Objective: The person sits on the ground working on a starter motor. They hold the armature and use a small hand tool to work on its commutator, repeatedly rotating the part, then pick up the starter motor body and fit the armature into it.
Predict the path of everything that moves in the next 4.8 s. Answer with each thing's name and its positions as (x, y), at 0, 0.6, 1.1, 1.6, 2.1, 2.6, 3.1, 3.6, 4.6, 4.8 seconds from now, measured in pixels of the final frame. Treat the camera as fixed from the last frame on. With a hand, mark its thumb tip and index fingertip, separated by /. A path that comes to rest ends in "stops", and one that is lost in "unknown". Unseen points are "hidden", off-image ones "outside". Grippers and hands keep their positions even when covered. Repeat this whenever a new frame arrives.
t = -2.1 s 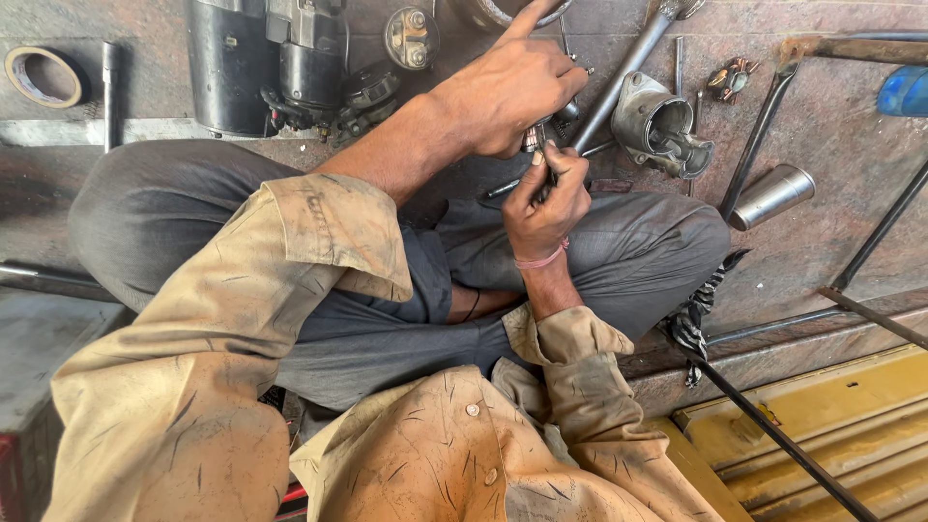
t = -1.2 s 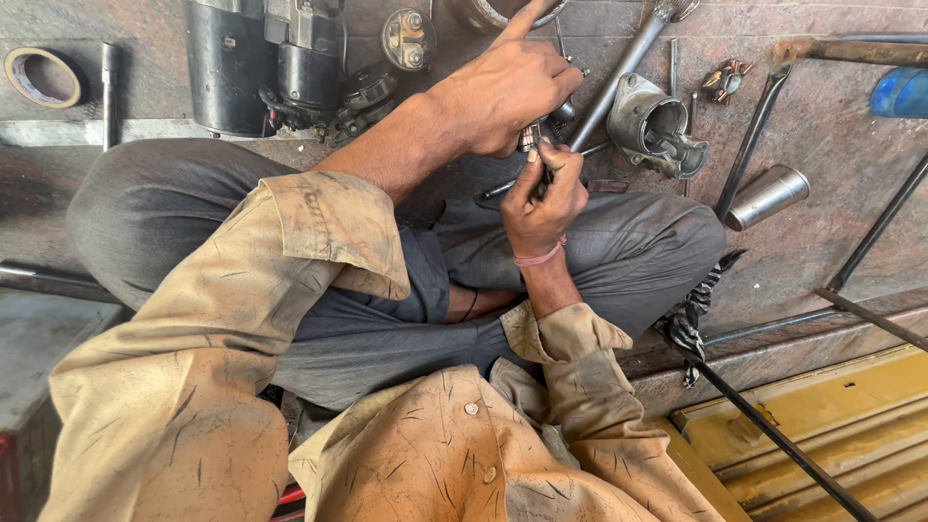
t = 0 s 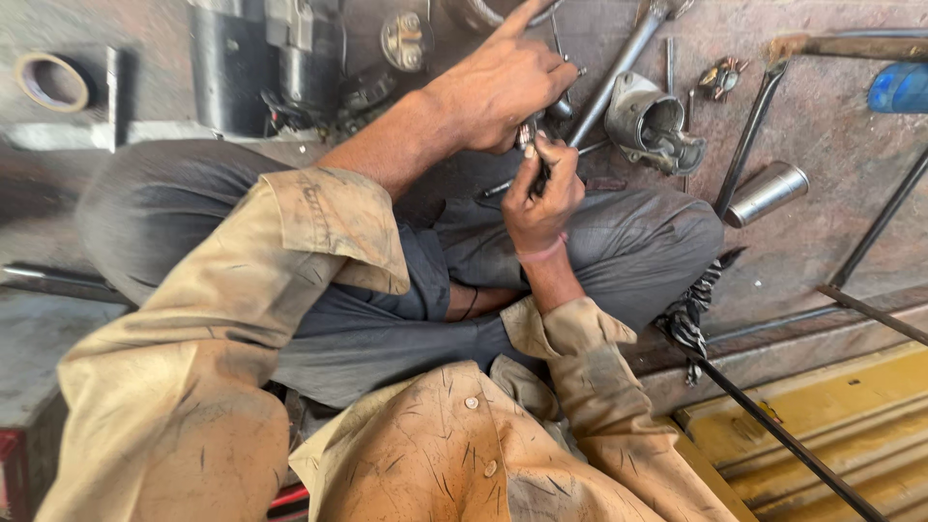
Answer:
small metal scraping tool: (539, 154) (553, 147) (551, 148) (540, 143) (548, 147) (550, 137) stops
left hand: (520, 118)/(549, 91) (519, 112)/(555, 90) (532, 119)/(557, 96) (528, 120)/(555, 87) (519, 114)/(555, 93) (522, 104)/(554, 87) (527, 106)/(558, 82) (527, 101)/(564, 78) stops
right hand: (533, 145)/(538, 141) (548, 147)/(555, 141) (547, 146)/(553, 141) (534, 132)/(540, 126) (542, 142)/(546, 134) (542, 134)/(547, 129) (543, 126)/(546, 126) (550, 128)/(555, 125) (546, 125)/(551, 119) (548, 122)/(552, 117)

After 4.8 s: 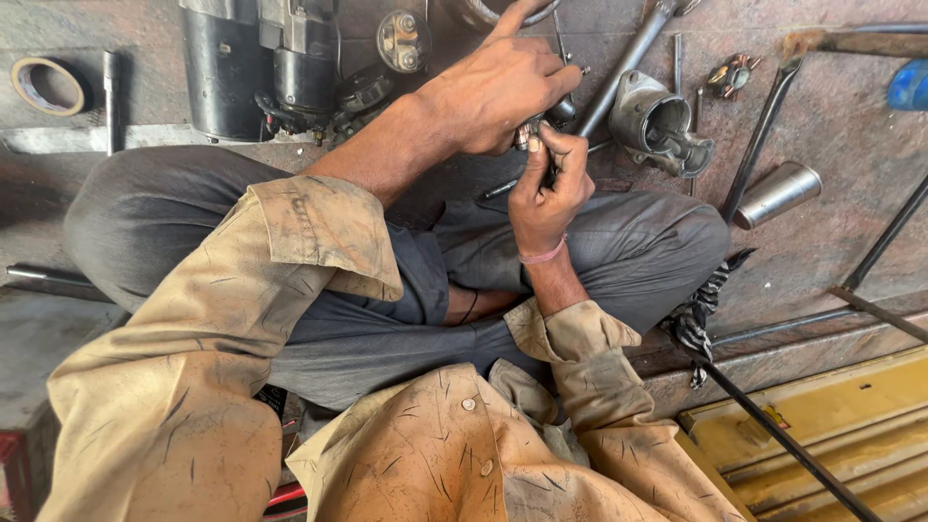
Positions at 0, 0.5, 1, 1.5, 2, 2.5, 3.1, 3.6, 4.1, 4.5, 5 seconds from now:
small metal scraping tool: (544, 151) (546, 167) (555, 153) (533, 153) (531, 157) (526, 161) (527, 157) (527, 158) (528, 158) (532, 155) (539, 143)
left hand: (523, 117)/(556, 89) (518, 109)/(554, 91) (514, 114)/(552, 90) (519, 118)/(545, 88) (516, 122)/(541, 93) (519, 124)/(538, 94) (511, 121)/(541, 88) (512, 120)/(538, 89) (513, 120)/(533, 93) (503, 114)/(536, 84) (510, 108)/(542, 73)
right hand: (539, 136)/(543, 131) (542, 163)/(546, 157) (549, 150)/(556, 141) (528, 152)/(532, 147) (523, 140)/(528, 138) (523, 162)/(527, 154) (522, 157)/(527, 150) (518, 144)/(525, 142) (522, 148)/(525, 144) (524, 144)/(529, 134) (530, 148)/(548, 136)

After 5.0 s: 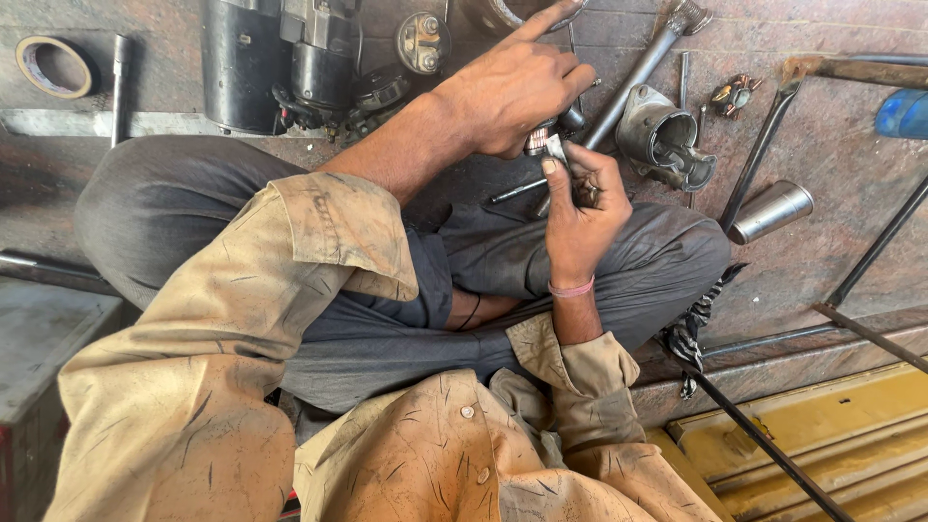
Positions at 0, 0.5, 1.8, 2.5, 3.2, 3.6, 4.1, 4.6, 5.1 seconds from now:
small metal scraping tool: (558, 154) (551, 153) (554, 153) (552, 152) (564, 144) (563, 147) (552, 149) (546, 163) (546, 176)
left hand: (530, 117)/(565, 86) (523, 115)/(565, 82) (525, 115)/(558, 87) (531, 116)/(558, 89) (535, 102)/(577, 77) (532, 102)/(582, 73) (525, 109)/(571, 81) (525, 122)/(563, 89) (529, 138)/(564, 94)
right hand: (550, 159)/(568, 147) (543, 152)/(553, 150) (544, 140)/(549, 141) (543, 139)/(547, 141) (568, 150)/(574, 139) (559, 152)/(568, 145) (547, 149)/(556, 147) (542, 152)/(545, 150) (544, 178)/(547, 169)

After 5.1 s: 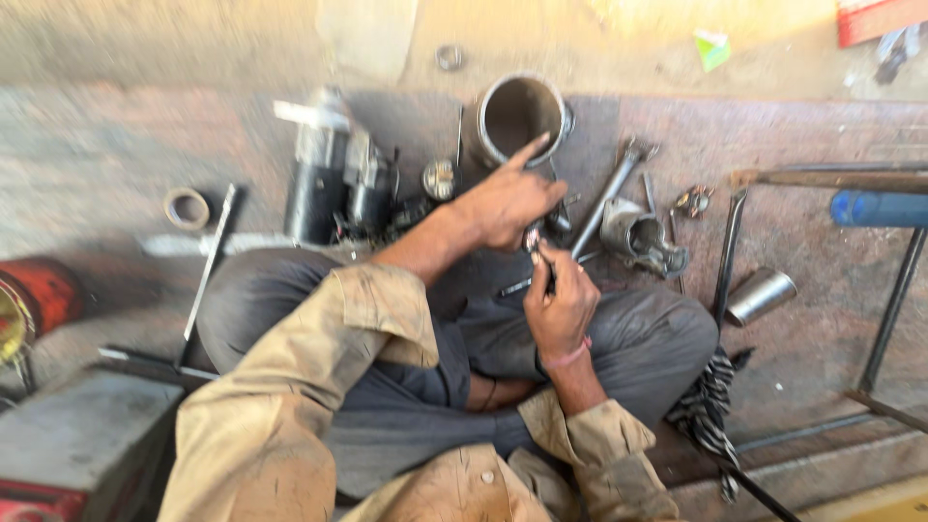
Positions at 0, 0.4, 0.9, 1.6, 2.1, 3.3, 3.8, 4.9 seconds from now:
starter motor armature with copper commutator: (531, 233) (538, 241) (543, 239) (545, 231) (544, 230) (542, 231) (543, 235) (557, 228)
small metal scraping tool: (542, 254) (551, 261) (561, 255) (561, 250) (557, 249) (551, 251) (581, 245) (599, 241)
left hand: (528, 231)/(550, 199) (523, 232)/(549, 210) (528, 234)/(560, 204) (526, 222)/(562, 195) (527, 219)/(551, 193) (527, 227)/(549, 196) (517, 238)/(557, 211) (539, 246)/(571, 217)
right hand: (541, 256)/(542, 249) (544, 251)/(548, 246) (558, 257)/(561, 245) (560, 253)/(568, 251) (558, 252)/(561, 250) (548, 243)/(553, 241) (584, 254)/(585, 247) (593, 241)/(602, 230)

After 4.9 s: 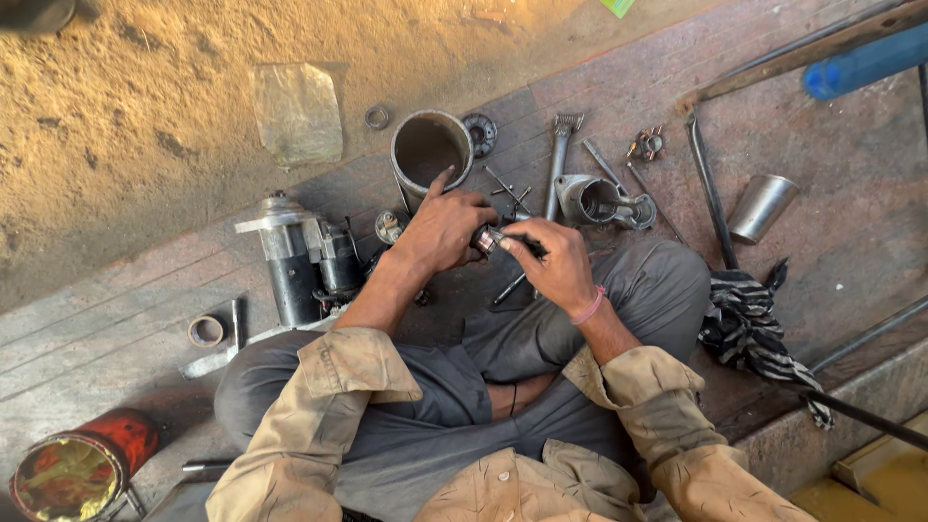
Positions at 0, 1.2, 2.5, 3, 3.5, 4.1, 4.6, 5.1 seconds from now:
small metal scraping tool: (510, 239) (503, 245) (497, 254) (496, 255) (487, 249) (495, 247) (488, 251) (484, 247)
left hand: (476, 259)/(492, 224) (476, 265)/(485, 231) (469, 254)/(484, 230) (468, 253)/(484, 231) (463, 252)/(480, 232) (454, 260)/(485, 229) (455, 262)/(483, 231) (462, 264)/(483, 228)
right hand: (505, 241)/(509, 229) (498, 246)/(501, 238) (494, 251)/(497, 249) (493, 253)/(495, 251) (483, 248)/(487, 244) (496, 246)/(494, 239) (488, 253)/(485, 246) (480, 246)/(478, 238)

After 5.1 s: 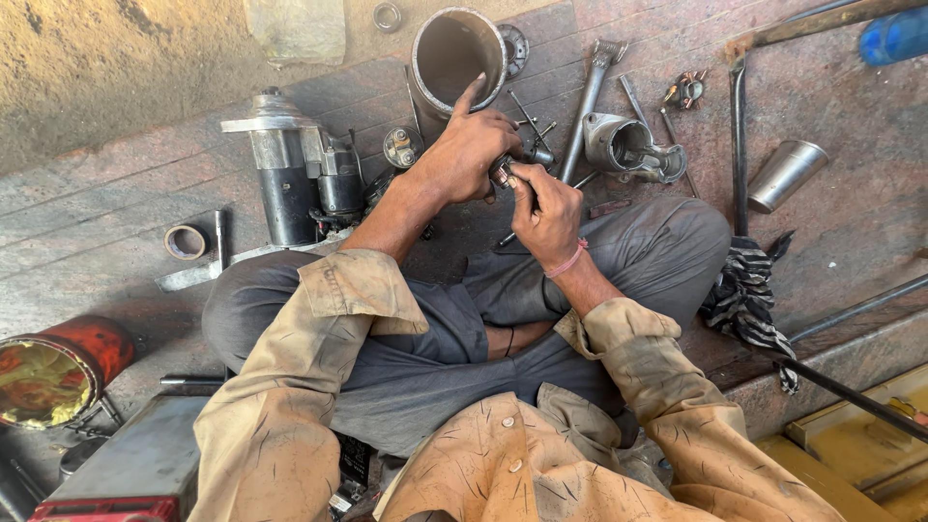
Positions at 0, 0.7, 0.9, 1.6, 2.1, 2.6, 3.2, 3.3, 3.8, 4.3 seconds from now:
left hand: (484, 196)/(513, 158) (478, 178)/(509, 155) (478, 178)/(507, 158) (469, 177)/(507, 151) (474, 176)/(509, 154) (469, 183)/(502, 154) stops
right hand: (513, 176)/(513, 167) (512, 179)/(509, 167) (512, 177)/(511, 166) (535, 175)/(535, 167) (530, 174)/(530, 167) (517, 185)/(526, 179) (517, 182)/(524, 179) (517, 182)/(523, 179) (513, 180)/(517, 174) (510, 183)/(516, 177)

